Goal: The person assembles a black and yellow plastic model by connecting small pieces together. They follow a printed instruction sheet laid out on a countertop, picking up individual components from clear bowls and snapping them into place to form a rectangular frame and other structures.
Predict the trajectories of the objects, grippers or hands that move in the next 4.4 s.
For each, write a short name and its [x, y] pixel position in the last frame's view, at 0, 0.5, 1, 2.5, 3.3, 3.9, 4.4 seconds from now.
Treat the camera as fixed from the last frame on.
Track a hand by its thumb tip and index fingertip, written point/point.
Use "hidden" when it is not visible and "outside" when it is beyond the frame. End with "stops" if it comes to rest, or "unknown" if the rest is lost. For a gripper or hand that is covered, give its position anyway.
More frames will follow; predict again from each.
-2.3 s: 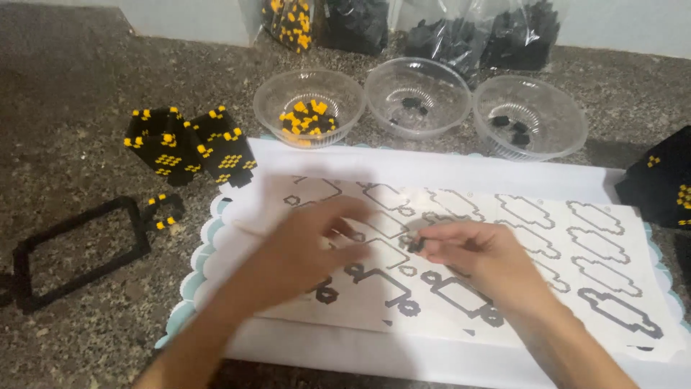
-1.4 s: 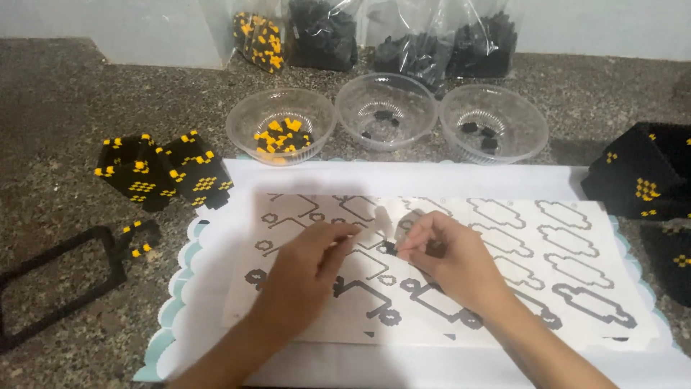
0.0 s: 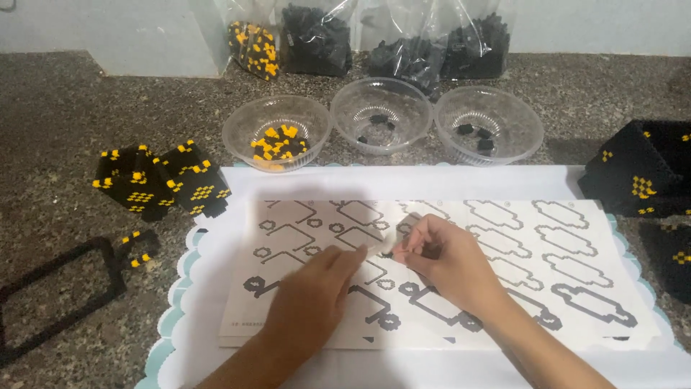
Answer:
small white toy mallet: [365, 252] [365, 249] [369, 242] [369, 248] [344, 246] [273, 258] [273, 258]
small black brick assembly: [389, 255] [386, 253] [387, 250] [393, 252] [385, 249] [371, 280] [368, 279]
left hand: [347, 275]/[363, 251] [351, 271]/[367, 243] [349, 263]/[360, 241] [355, 275]/[363, 252] [335, 260]/[345, 243] [360, 298]/[370, 267] [371, 287]/[352, 274]
right hand: [397, 253]/[415, 255] [395, 255]/[413, 257] [398, 252]/[418, 256] [417, 260]/[419, 265] [409, 258]/[419, 267] [382, 283]/[391, 271] [370, 289]/[379, 278]

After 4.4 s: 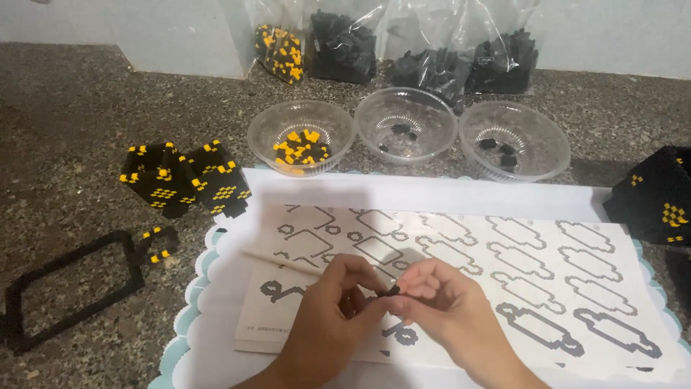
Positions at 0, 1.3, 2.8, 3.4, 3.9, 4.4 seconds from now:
small white toy mallet: [294, 265] [385, 285] [281, 279] stops
left hand: [394, 301]/[374, 286] [357, 291]/[380, 279] [371, 303]/[371, 283] [389, 297]/[369, 297] [371, 281]/[369, 270] [294, 131]/[305, 136]
right hand: [390, 302]/[401, 291] [403, 297]/[400, 285] [392, 311]/[393, 295] [403, 306]/[406, 294] [403, 301]/[402, 298] [398, 303]/[393, 291]

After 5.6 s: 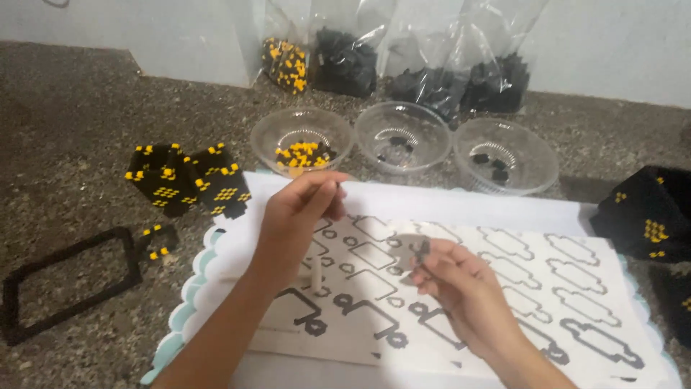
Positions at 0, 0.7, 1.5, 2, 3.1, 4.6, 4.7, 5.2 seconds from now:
small black brick assembly: [422, 252] [423, 251] [416, 260] stops
tiny black brick: [338, 185] [370, 218] [409, 262] [410, 263] stops
left hand: [331, 187]/[346, 185] [365, 223]/[375, 215] [402, 265]/[406, 252] [400, 264]/[400, 250] [402, 266]/[399, 261] [404, 267]/[399, 266] [404, 267]/[400, 266] [405, 275]/[404, 257]

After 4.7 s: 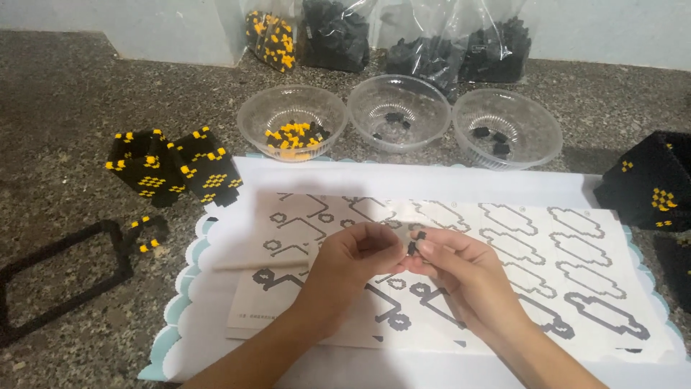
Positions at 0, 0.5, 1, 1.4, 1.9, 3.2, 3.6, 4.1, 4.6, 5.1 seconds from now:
small white toy mallet: [272, 265] [272, 265] [295, 263] [334, 237] [388, 235] [398, 229] [398, 235] [404, 237] [403, 236] [397, 230]
small black brick assembly: [415, 244] [415, 245] [406, 258] [402, 259] [396, 254] [396, 254] [400, 255] [405, 257] [402, 257] [399, 254]
left hand: [403, 250]/[398, 248] [404, 257]/[403, 239] [298, 281]/[301, 250] [358, 231]/[369, 224] [381, 242]/[399, 209] [372, 257]/[405, 214] [371, 273]/[400, 224] [371, 277]/[406, 230] [374, 276]/[404, 226] [372, 267]/[398, 224]
right hand: [423, 248]/[407, 239] [424, 247]/[412, 228] [408, 265]/[404, 256] [406, 265]/[405, 255] [402, 264]/[400, 256] [406, 262]/[402, 259] [414, 262]/[409, 245] [414, 261]/[410, 234] stops

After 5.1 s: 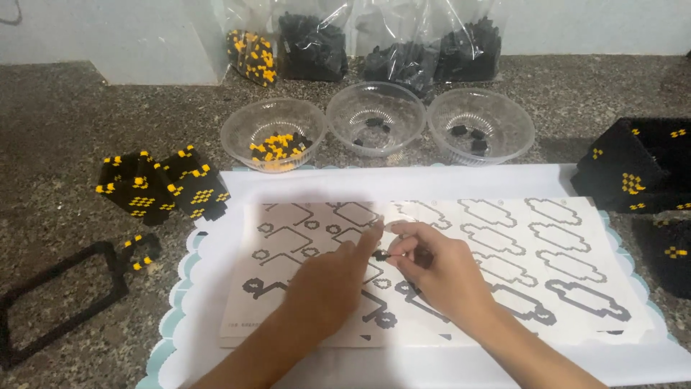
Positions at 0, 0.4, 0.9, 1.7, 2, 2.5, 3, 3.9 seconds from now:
small white toy mallet: [377, 232] [389, 249] [376, 232] [385, 243] [364, 232] [273, 229] [251, 270] [251, 270]
small black brick assembly: [381, 255] [382, 255] [382, 255] [388, 257] [379, 255] [379, 244] [376, 252] [396, 257]
left hand: [356, 269]/[378, 226] [367, 288]/[388, 236] [350, 263]/[370, 216] [364, 275]/[381, 220] [335, 265]/[366, 215] [270, 229]/[262, 230] [365, 252]/[371, 241] [394, 275]/[400, 288]
right hand: [396, 260]/[392, 236] [396, 261]/[389, 234] [395, 262]/[390, 237] [398, 262]/[391, 238] [397, 262]/[390, 237] [393, 257]/[388, 227] [393, 265]/[393, 245] [412, 254]/[391, 242]

